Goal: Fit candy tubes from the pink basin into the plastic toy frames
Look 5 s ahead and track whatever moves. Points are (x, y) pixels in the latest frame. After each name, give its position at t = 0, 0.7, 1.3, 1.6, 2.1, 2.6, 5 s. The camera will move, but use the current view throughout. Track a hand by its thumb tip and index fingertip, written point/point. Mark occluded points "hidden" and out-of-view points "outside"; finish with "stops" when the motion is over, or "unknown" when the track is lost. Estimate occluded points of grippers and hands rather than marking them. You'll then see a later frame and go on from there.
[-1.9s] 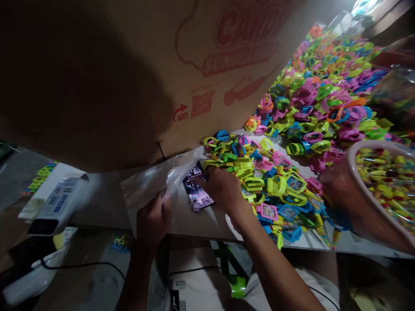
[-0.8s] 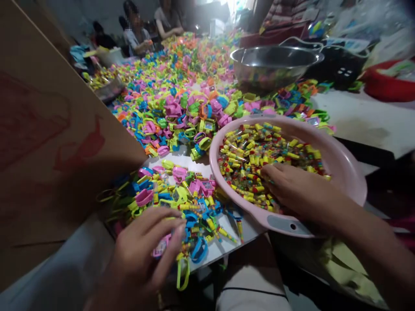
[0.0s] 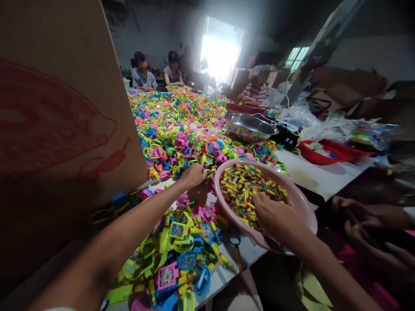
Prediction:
yellow toy watch frame: (207, 172) (241, 283) hidden outside outside outside hidden
left hand: (213, 172)/(204, 175) (240, 303)/(225, 273) unknown

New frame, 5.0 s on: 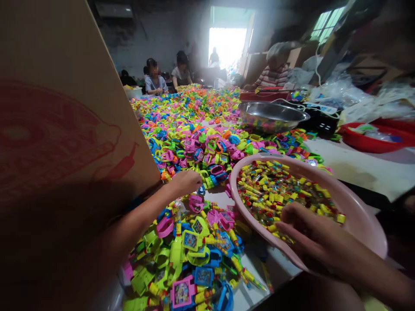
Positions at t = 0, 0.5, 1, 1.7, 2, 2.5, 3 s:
blue toy watch frame: hidden hidden (214, 233) outside outside outside outside
candy tube with yellow and red cap: hidden hidden (304, 273) outside outside outside outside
left hand: (202, 185)/(196, 188) (204, 189)/(199, 186) (209, 244)/(205, 246) outside outside outside outside
right hand: (277, 223)/(280, 229) (289, 232)/(268, 227) (292, 274)/(285, 256) outside unknown

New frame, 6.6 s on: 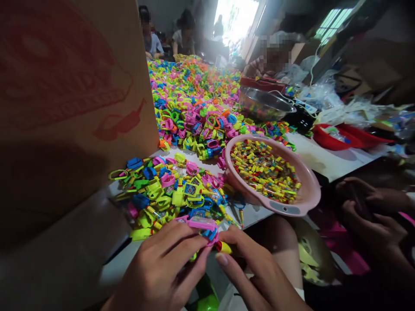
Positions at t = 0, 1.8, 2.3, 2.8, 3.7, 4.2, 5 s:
pink toy watch frame: (201, 227) (169, 181) stops
yellow toy watch frame: hidden hidden hidden (191, 135) (199, 273) (210, 273) (214, 273)
candy tube with yellow cap: hidden hidden hidden (270, 197) (237, 280) (244, 295) (247, 298)
left hand: (202, 243)/(213, 250) (165, 173)/(165, 177) (178, 150)/(175, 150) (200, 140)/(188, 144) (179, 307)/(178, 282) (190, 285)/(210, 276) (198, 290)/(219, 281)

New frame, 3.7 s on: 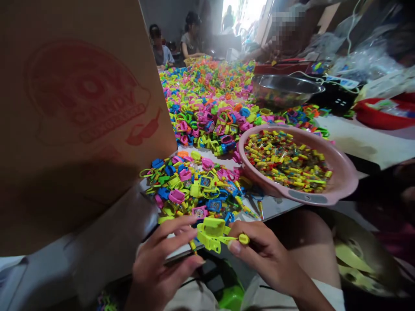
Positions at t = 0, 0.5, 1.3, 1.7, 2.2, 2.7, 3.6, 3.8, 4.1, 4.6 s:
yellow toy watch frame: (211, 233) (221, 236) (225, 237) (223, 242) (233, 262) (228, 260) (221, 246) (221, 248) (221, 257) (211, 235)
candy tube with yellow cap: (243, 239) (249, 250) (252, 253) (243, 252) (252, 250) (245, 252) (244, 262) (241, 260) (234, 266) (222, 237)
left hand: (198, 253)/(196, 235) (206, 247)/(221, 237) (213, 249)/(229, 241) (217, 254)/(225, 261) (234, 273)/(237, 285) (235, 272)/(237, 290) (224, 259)/(234, 261) (223, 263)/(233, 264) (223, 277)/(233, 276) (182, 270)/(195, 261)
right hand: (227, 243)/(240, 258) (228, 243)/(253, 265) (230, 246)/(244, 261) (222, 263)/(226, 249) (241, 261)/(249, 271) (232, 263)/(248, 273) (238, 269)/(229, 268) (237, 265)/(227, 265) (232, 264)/(228, 281) (222, 241)/(220, 243)

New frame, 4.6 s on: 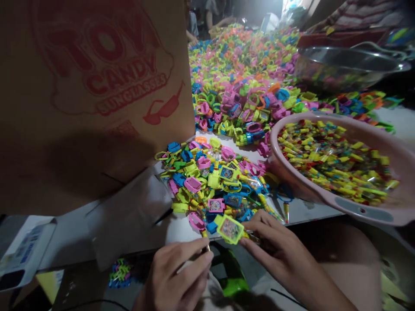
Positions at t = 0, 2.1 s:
orange toy watch frame: (202, 141) (229, 172)
left hand: (196, 259)/(210, 254) (236, 177)/(241, 176)
right hand: (242, 238)/(238, 239) (324, 157)/(304, 150)

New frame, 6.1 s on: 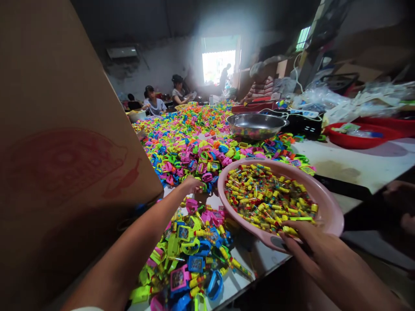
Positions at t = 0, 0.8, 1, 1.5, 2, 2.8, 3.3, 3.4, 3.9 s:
yellow toy watch frame: hidden (199, 216) (203, 267) outside hidden outside (178, 301) stops
candy tube with yellow cap: (289, 230) (245, 267) outside outside hidden outside hidden hidden hidden
right hand: (286, 237)/(283, 232) (239, 276)/(232, 277) outside unknown

